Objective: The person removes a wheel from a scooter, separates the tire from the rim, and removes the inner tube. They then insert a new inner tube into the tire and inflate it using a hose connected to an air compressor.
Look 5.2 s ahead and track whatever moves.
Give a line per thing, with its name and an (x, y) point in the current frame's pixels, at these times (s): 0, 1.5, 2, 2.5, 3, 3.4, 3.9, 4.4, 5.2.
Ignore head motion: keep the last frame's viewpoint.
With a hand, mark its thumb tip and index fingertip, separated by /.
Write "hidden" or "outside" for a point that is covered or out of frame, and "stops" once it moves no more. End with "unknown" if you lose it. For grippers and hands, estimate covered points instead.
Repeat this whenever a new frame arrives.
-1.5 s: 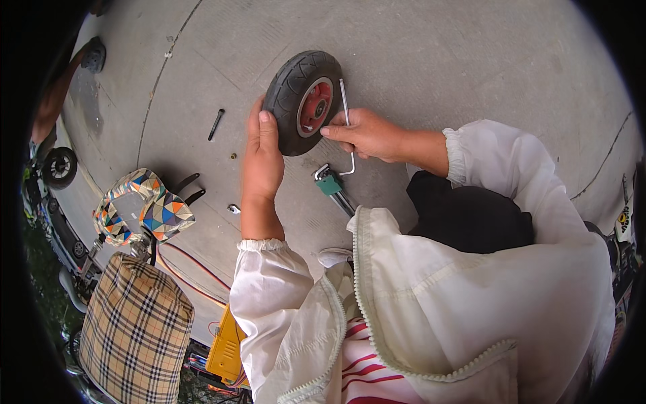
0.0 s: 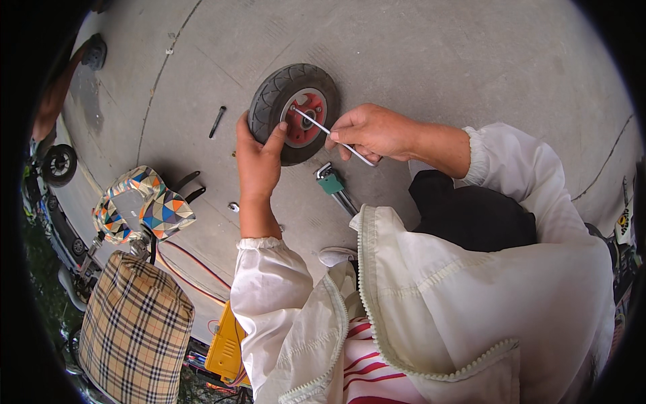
black rubber tire: (295, 113) (291, 124) (292, 124) (290, 125) (292, 125) (292, 124) (292, 124) (293, 123) (267, 134)
long silver hex key: (332, 134) (321, 114) (323, 120) (321, 119) (315, 119) (318, 128) (319, 129) (327, 111) (291, 149)
red and silver rim half: (304, 117) (299, 124) (300, 124) (299, 125) (300, 124) (300, 125) (300, 124) (302, 122) (272, 135)
small silver bolt: (293, 107) (280, 121) (281, 123) (279, 121) (283, 121) (282, 121) (283, 121) (284, 118) (255, 134)
left hand: (282, 123)/(257, 110) (280, 131)/(262, 131) (281, 132)/(261, 133) (279, 131)/(260, 132) (282, 133)/(260, 132) (282, 133)/(260, 132) (282, 132)/(259, 131) (283, 131)/(260, 130) (253, 149)/(238, 148)
right hand: (333, 136)/(331, 149) (351, 88)/(340, 130) (339, 132)/(336, 133) (339, 130)/(321, 112) (357, 128)/(330, 111) (341, 140)/(335, 147) (340, 134)/(330, 145) (339, 123)/(344, 112) (300, 166)/(295, 166)

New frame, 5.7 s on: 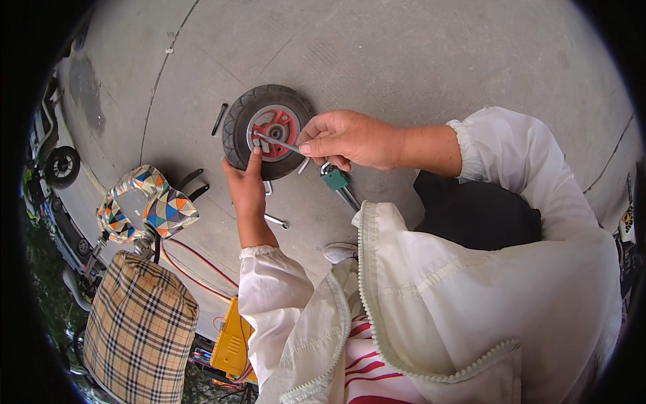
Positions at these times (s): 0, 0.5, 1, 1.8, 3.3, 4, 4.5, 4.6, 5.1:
black rubber tire: (268, 131) (285, 121) stops
long silver hex key: (287, 146) (325, 155) (330, 148) (334, 146) (329, 144) (333, 150) stops
red and silver rim half: (274, 132) (298, 128) stops
small silver bolt: (255, 133) (282, 131) (284, 131) (289, 128) (282, 129) (285, 138) stops
left hand: (255, 147)/(242, 145) (282, 141)/(248, 128) (282, 140)/(248, 126) (282, 138)/(248, 124) (282, 143)/(252, 127) stops
right hand: (303, 149)/(299, 147) (330, 164)/(332, 173) (327, 165)/(341, 165) (327, 155)/(341, 161) (322, 153)/(336, 157) (323, 155)/(338, 159) (323, 147)/(336, 158) (322, 147)/(336, 158) (321, 149)/(336, 152)

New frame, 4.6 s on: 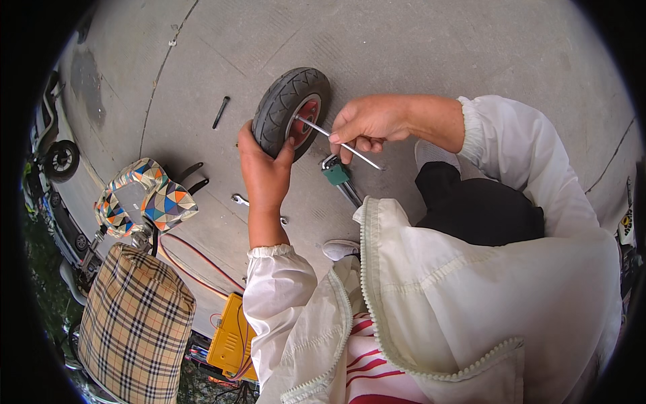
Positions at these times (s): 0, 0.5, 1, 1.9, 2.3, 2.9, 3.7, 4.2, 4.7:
long silver hex key: (338, 141) (340, 142) (322, 95) (362, 94) (339, 111) (355, 120) (355, 129) stops
red and silver rim half: (304, 121) (303, 120) (297, 115) (288, 119) (299, 118) (307, 118) stops
small silver bolt: (296, 116) (296, 116) (311, 110) (358, 113) (345, 119) (326, 129) stops
left hand: (290, 139)/(257, 121) (287, 138)/(255, 120) (289, 129)/(256, 128) (275, 132)/(251, 133) (287, 133)/(254, 125) (295, 134)/(259, 119) (295, 136)/(261, 114) stops
right hand: (326, 140)/(338, 151) (324, 142)/(339, 146) (315, 112)/(315, 112) (356, 107)/(363, 106) (343, 117)/(347, 122) (345, 117)/(348, 126) (348, 133)/(355, 139) (348, 133)/(355, 139) (341, 133)/(350, 137)

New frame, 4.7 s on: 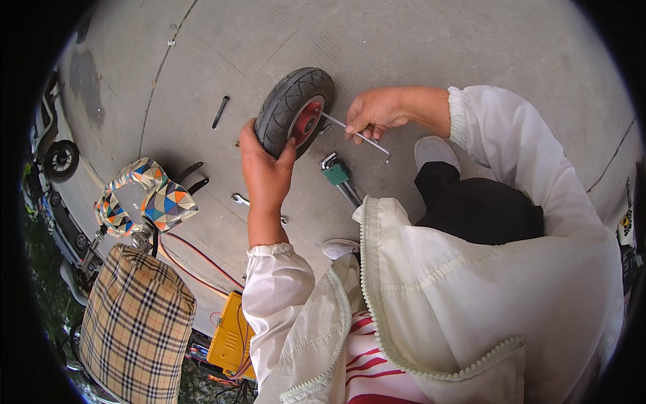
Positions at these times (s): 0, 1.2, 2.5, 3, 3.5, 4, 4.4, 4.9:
black rubber tire: (295, 113) (290, 115) hidden hidden (308, 93) (271, 81) (263, 100) (262, 104)
long silver hex key: (354, 131) (356, 132) (356, 131) (358, 129) (361, 104) (361, 112) (370, 83) (376, 80)
red and silver rim half: (307, 121) (302, 123) hidden hidden hidden (290, 88) (274, 98) (274, 102)
right hand: (340, 133)/(350, 137) (340, 132)/(350, 135) (338, 129)/(349, 134) (340, 131)/(348, 133) (361, 113)/(372, 114) (367, 126)/(376, 130) (382, 99)/(382, 89) (345, 112)/(342, 106)

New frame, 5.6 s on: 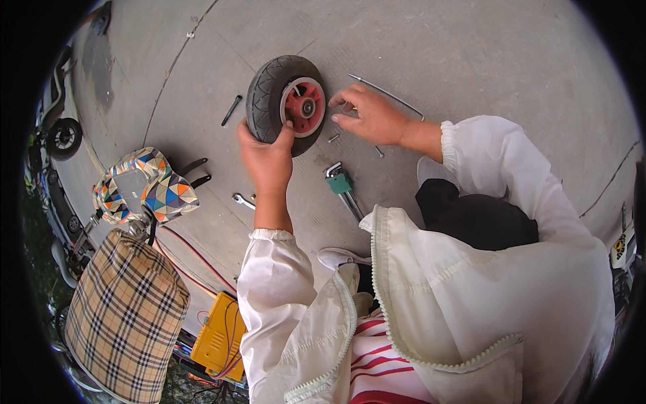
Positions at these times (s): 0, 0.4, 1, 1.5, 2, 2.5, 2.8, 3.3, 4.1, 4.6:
black rubber tire: (286, 104) (319, 97) (347, 106) (354, 112) (364, 107) (370, 107) (371, 107) (369, 110) (372, 110) (365, 113)
red and silver rim half: (303, 106) (347, 97) (344, 107) (349, 113) (355, 108) (364, 109) (369, 108) (369, 107) (374, 105) (374, 104)
red and silver rim half: hidden hidden (316, 104) (302, 120) (306, 120) (304, 129) (298, 138) (303, 140) (300, 141) (294, 143)
left hand: (288, 121)/(259, 114) (342, 128)/(300, 105) (319, 115)/(310, 99) (286, 128)/(286, 114) (290, 127)/(292, 114) (288, 139)/(288, 124) (284, 149)/(284, 137) (284, 156)/(287, 149) (288, 150)/(283, 150) (399, 153)/(352, 117)
right hand: (336, 120)/(334, 108) (332, 109)/(336, 100) (376, 74)/(344, 89) (369, 89)/(351, 99) (380, 85)/(360, 96) (392, 85)/(372, 91) (394, 88)/(379, 92) (393, 88)/(380, 87) (397, 93)/(393, 86) (391, 94)/(389, 87)

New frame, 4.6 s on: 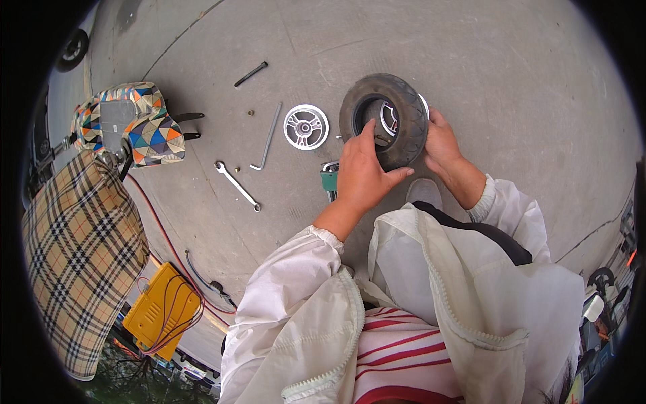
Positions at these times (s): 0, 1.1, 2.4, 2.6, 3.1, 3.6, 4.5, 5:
black rubber tire: (384, 122) (334, 109) (365, 151) (363, 154) (354, 170) (359, 174) (354, 181) (369, 191)
red and silver rim half: (396, 117) (413, 108) stops
left hand: (405, 168)/(374, 121) (347, 140)/(331, 118) (353, 149)/(355, 137) (358, 154)/(357, 140) (356, 176)/(346, 163) (347, 170)/(358, 161) (364, 207)/(358, 178) (368, 220)/(367, 187)
right hand: (412, 113)/(410, 107) (425, 105)/(420, 100) (359, 161)/(364, 153) (361, 158)/(370, 153) (369, 166)/(376, 164) (375, 184)/(368, 174) (373, 194)/(356, 187) (389, 181)/(364, 183)

